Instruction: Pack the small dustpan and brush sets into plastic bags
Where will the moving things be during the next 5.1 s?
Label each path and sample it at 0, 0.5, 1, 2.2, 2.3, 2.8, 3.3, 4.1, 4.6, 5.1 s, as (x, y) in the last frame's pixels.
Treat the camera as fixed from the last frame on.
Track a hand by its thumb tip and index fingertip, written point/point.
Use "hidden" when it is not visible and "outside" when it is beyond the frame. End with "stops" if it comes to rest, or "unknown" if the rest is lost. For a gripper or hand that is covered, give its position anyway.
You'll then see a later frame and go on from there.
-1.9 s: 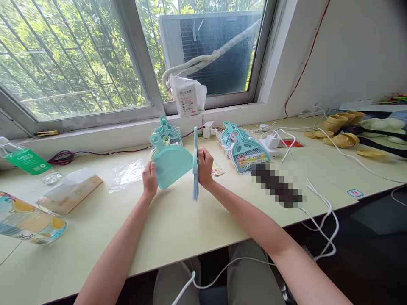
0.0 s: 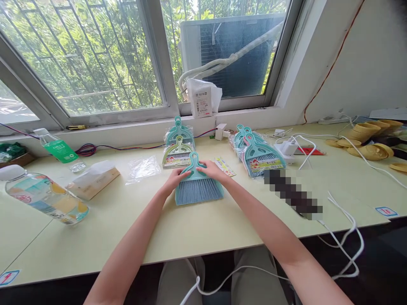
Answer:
teal dustpan: (191, 185) (197, 188) (195, 189) (192, 169) (192, 169) (199, 169) stops
teal hand brush: (196, 182) (196, 184) (195, 183) (191, 166) (191, 166) (198, 164) (196, 164) (198, 162) (199, 162) (196, 165)
colorful label card: (225, 167) (225, 167) (225, 167) (219, 178) (218, 178) (203, 176) (203, 172) (206, 170) (207, 171) (204, 172)
clear plastic bag: (144, 169) (144, 169) (144, 169) (144, 169) (144, 169) (144, 169) (144, 169) (139, 170) (138, 167) (162, 158)
left hand: (192, 172)/(194, 172) (192, 174)/(191, 179) (191, 174)/(192, 174) (187, 169)/(186, 163) (187, 168)/(184, 163) (196, 170)/(190, 164) (199, 175)/(192, 163) (155, 168)/(149, 164) (143, 169)/(144, 167) (166, 165)/(167, 163)

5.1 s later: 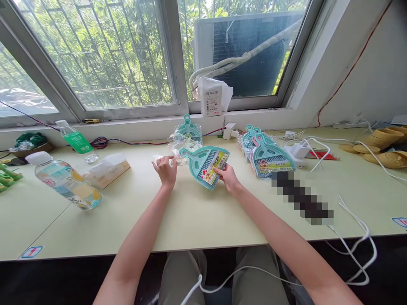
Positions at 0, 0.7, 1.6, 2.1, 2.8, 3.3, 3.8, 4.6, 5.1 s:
teal dustpan: (207, 165) (205, 171) (212, 161) (211, 161) (208, 165) (214, 162) (217, 158) (223, 154) (223, 155)
teal hand brush: (204, 162) (203, 167) (210, 157) (208, 157) (205, 162) (211, 157) (214, 153) (220, 149) (221, 150)
colorful label card: (214, 168) (213, 172) (218, 165) (216, 165) (215, 166) (218, 165) (221, 163) (227, 160) (227, 161)
clear plastic bag: (172, 152) (177, 151) (187, 141) (192, 144) (183, 148) (202, 150) (210, 150) (222, 151) (223, 151)
left hand: (175, 160)/(176, 158) (173, 158)/(176, 156) (178, 152)/(172, 149) (193, 159)/(195, 154) (182, 155)/(186, 153) (201, 164)/(204, 162) (207, 164)/(206, 161) (209, 167)/(201, 155) (209, 165)/(210, 170)
right hand: (212, 167)/(216, 164) (212, 173)/(213, 168) (215, 164)/(218, 163) (213, 164)/(216, 162) (213, 167)/(215, 165) (216, 165)/(219, 164) (218, 163)/(222, 162) (225, 161)/(228, 159) (225, 163)/(229, 161)

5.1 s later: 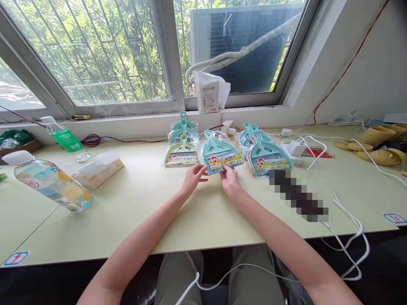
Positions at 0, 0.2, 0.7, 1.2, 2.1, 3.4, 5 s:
teal dustpan: (220, 153) (220, 154) (220, 155) (221, 152) (226, 152) (209, 156) (188, 151)
teal hand brush: (218, 148) (218, 148) (217, 149) (218, 147) (225, 147) (207, 151) (186, 147)
colorful label card: (225, 159) (225, 159) (224, 160) (224, 158) (230, 158) (212, 165) (191, 157)
clear plastic bag: (220, 150) (220, 150) (220, 151) (221, 150) (227, 149) (210, 153) (189, 150)
left hand: (206, 165)/(207, 169) (208, 167)/(206, 171) (204, 164)/(203, 169) (205, 166)/(203, 169) (215, 175)/(212, 182) (201, 166)/(198, 157) (182, 162)/(181, 156)
right hand: (222, 161)/(226, 160) (222, 161)/(226, 160) (222, 162)/(226, 159) (222, 160)/(226, 158) (227, 158)/(232, 157) (224, 158)/(223, 158) (224, 162)/(216, 149)

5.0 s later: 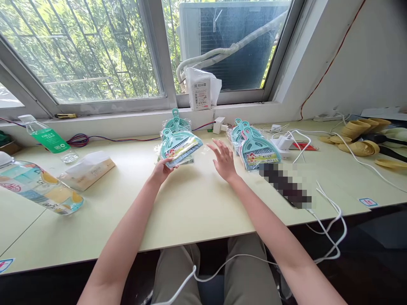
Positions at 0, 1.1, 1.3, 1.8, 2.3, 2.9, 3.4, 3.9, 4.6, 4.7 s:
teal dustpan: (180, 147) (196, 154) (201, 150) (197, 150) (212, 146) (215, 144) stops
teal hand brush: (178, 144) (196, 149) (200, 146) (198, 145) (212, 142) stops
colorful label card: (183, 153) (198, 158) (202, 155) (198, 155) (212, 149) (218, 147) stops
clear plastic bag: (181, 147) (197, 153) (202, 149) (198, 149) (212, 145) (216, 144) stops
light green dustpan: (171, 150) (171, 150) (171, 150) (171, 150) (169, 153) (178, 160) (188, 150) (187, 158) (199, 154) (201, 152)
green brush with gray bristles: (173, 147) (173, 147) (173, 147) (173, 147) (172, 150) (179, 156) (187, 147) (187, 155) (197, 152) (198, 150)
colorful label card: (170, 155) (170, 155) (170, 155) (170, 155) (168, 159) (176, 166) (189, 158) (193, 162) (206, 157) (208, 154)
clear plastic bag: (170, 152) (170, 152) (170, 152) (170, 152) (169, 154) (180, 162) (189, 151) (182, 154) (138, 148) (137, 150)
left hand: (174, 159)/(174, 154) (178, 154)/(190, 157) (188, 161)/(190, 157) (187, 159)/(186, 157) (164, 160)/(154, 154) (173, 161)/(171, 157) (178, 162)/(182, 154) (163, 150)/(167, 153) (137, 151)/(137, 150) unknown

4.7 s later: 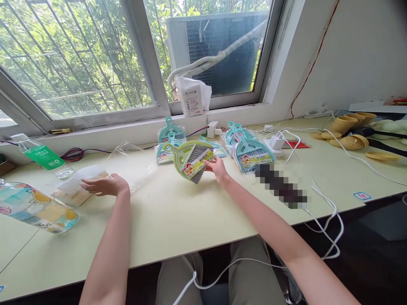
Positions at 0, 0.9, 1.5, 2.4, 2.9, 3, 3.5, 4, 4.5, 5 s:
light green dustpan: (193, 160) (175, 164) (186, 169) (202, 184) (178, 180) (175, 181) (175, 182) (175, 182) (175, 182) (179, 172)
green brush with gray bristles: (191, 158) (174, 162) (183, 168) (197, 181) (222, 165) (213, 172) (210, 174) (210, 174) (207, 173) (202, 169)
colorful label card: (198, 163) (199, 178) (193, 188) stops
clear plastic bag: (131, 162) (121, 185) stops
right hand: (202, 160)/(206, 157) (201, 173)/(199, 157) (204, 159)/(202, 160) (199, 161)/(202, 170) (219, 149)/(217, 160) (216, 157)/(218, 165) (218, 159)/(214, 159) (218, 158)/(214, 158) (208, 166)/(210, 165) (204, 155)/(207, 153)

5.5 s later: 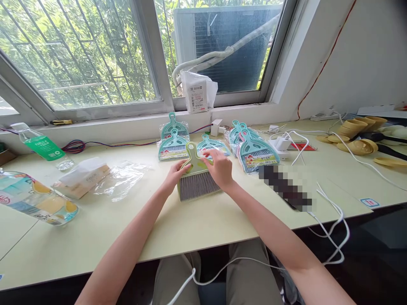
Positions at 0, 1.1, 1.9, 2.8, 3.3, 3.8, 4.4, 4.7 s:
light green dustpan: (198, 179) (190, 167) (174, 159) (181, 163) (195, 165) (192, 161) (196, 158) (199, 158)
green brush with gray bristles: (197, 174) (189, 163) (174, 157) (179, 159) (192, 160) (189, 157) (193, 154) (197, 155)
colorful label card: (196, 186) (196, 186) (198, 178) (197, 168) (200, 171) (197, 165) (199, 160) (203, 160)
left hand: (192, 164)/(194, 160) (181, 163)/(182, 162) (167, 160)/(167, 158) (177, 161)/(176, 159) (192, 168)/(189, 161) (188, 170)/(185, 161) (161, 156)/(157, 154) (133, 174)/(121, 169)
right hand: (203, 158)/(203, 154) (208, 155)/(201, 158) (203, 177)/(198, 174) (204, 168)/(201, 161) (205, 167)/(206, 164) (206, 161)/(214, 150) (202, 163)/(202, 162) (204, 163)/(204, 162)

